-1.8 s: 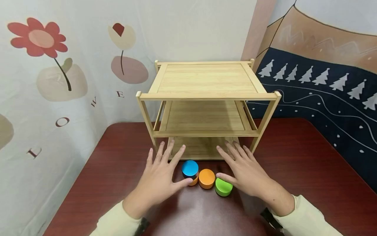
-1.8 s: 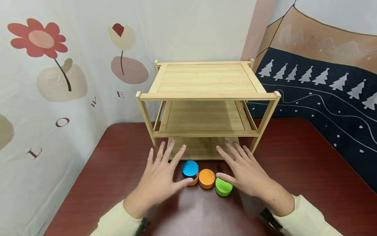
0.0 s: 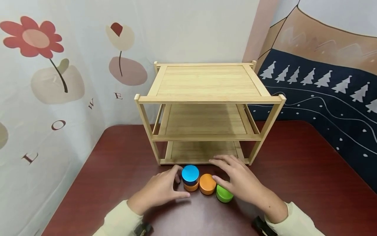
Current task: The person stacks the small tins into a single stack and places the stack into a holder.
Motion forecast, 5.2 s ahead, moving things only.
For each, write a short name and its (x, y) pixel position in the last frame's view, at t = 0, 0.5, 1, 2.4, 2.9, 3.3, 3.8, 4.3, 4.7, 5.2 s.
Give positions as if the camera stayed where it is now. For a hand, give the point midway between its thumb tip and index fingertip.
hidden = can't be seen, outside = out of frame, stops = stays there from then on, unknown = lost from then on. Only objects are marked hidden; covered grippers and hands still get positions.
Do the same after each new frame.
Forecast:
right hand: (205, 170) (203, 178) (202, 185) (203, 191) stops

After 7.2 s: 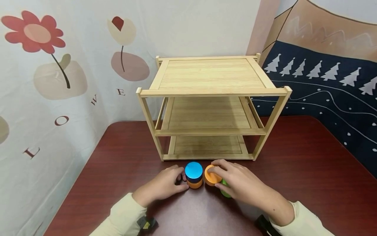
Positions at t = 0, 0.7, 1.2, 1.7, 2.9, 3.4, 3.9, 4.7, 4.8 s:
small orange tin: (213, 175) (213, 173) (213, 172) (214, 171) (201, 166) (197, 166) (195, 166) stops
right hand: (206, 180) (206, 179) (206, 178) (205, 176) (193, 171) (189, 170) stops

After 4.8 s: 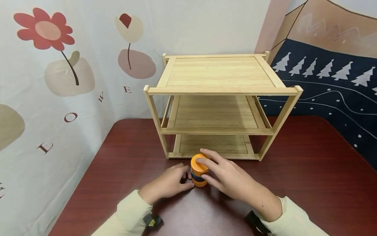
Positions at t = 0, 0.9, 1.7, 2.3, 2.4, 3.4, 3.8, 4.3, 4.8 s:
right hand: (193, 170) (206, 167) (208, 171) (209, 174) (209, 176) (215, 182) (216, 185) (220, 187) (222, 190)

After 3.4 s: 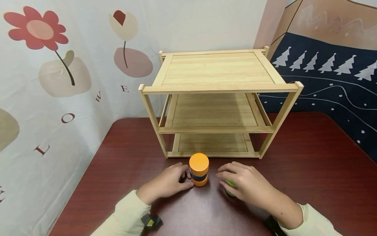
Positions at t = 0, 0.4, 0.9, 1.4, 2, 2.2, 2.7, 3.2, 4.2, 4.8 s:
right hand: (214, 182) (215, 185) (220, 186) (221, 190) (224, 189) (224, 188) (223, 186) stops

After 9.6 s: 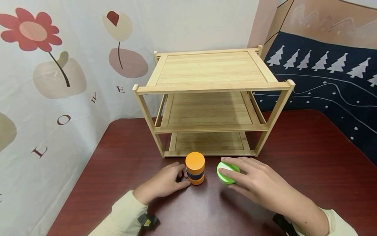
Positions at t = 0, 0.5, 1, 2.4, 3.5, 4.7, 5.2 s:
small green tin: (228, 172) (225, 171) (221, 168) (213, 159) (203, 157) (198, 155) (196, 155)
right hand: (218, 180) (216, 178) (211, 174) (204, 167) (194, 165) (189, 162) (188, 162)

